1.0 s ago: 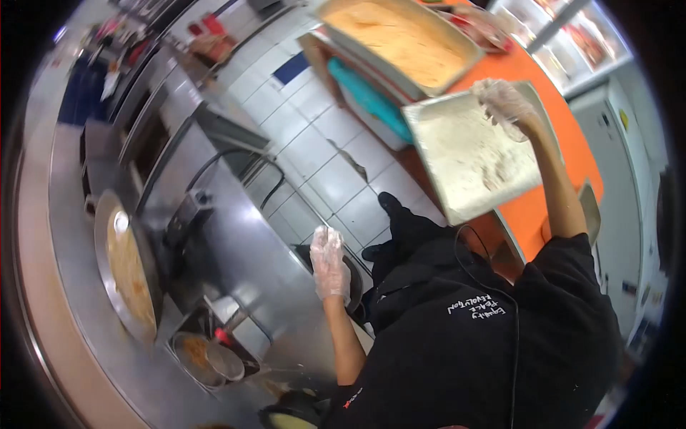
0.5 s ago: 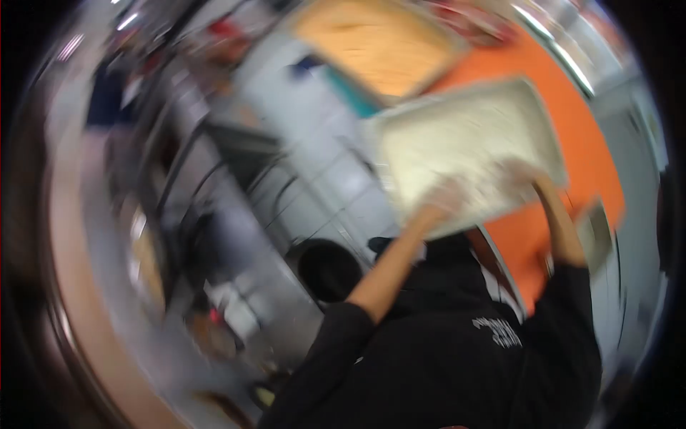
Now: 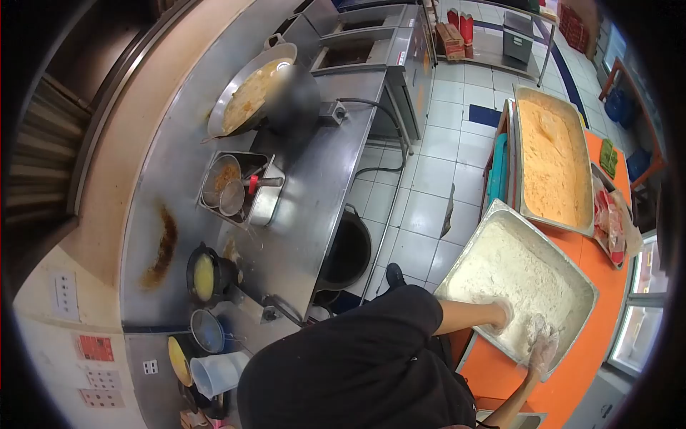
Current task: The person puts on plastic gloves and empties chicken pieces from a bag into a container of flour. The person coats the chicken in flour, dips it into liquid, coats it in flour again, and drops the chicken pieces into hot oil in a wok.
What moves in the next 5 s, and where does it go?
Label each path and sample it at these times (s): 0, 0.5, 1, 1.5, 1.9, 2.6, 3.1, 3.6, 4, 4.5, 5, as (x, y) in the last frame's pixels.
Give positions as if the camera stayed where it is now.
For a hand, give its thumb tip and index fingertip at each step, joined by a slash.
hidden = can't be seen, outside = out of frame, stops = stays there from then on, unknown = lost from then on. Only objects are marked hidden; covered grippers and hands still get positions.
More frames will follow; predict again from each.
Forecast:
flour-coated chicken piece: (534, 328) (520, 320) (518, 302) (503, 235) (255, 41) (273, 72) hidden hidden hidden hidden hidden
left hand: (492, 324)/(496, 320) (520, 304)/(514, 302) (503, 282)/(507, 276) (349, 199)/(364, 197) (311, 180)/(317, 180) (301, 134)/(308, 139) (310, 137)/(315, 141) (370, 167)/(381, 163) (496, 248)/(492, 251) (523, 285)/(518, 278) (532, 294)/(533, 287)
right hand: (541, 337)/(548, 326) (530, 318)/(529, 310) (532, 315)/(533, 300) (554, 202)/(554, 182) (290, 12)/(297, 22) (272, 67)/(276, 64) (268, 25)/(270, 27) (448, 119)/(455, 129) (492, 255)/(502, 256) (493, 318)/(497, 316) (539, 311)/(538, 309)

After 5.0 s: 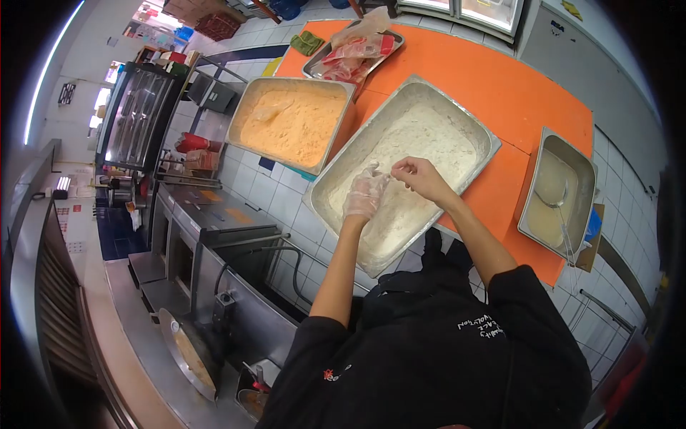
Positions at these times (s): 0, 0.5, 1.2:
left hand: (383, 177)/(381, 172) (397, 199)/(396, 187) (346, 238)/(335, 240)
right hand: (396, 174)/(398, 172) (403, 166)/(404, 166) (463, 151)/(478, 145)

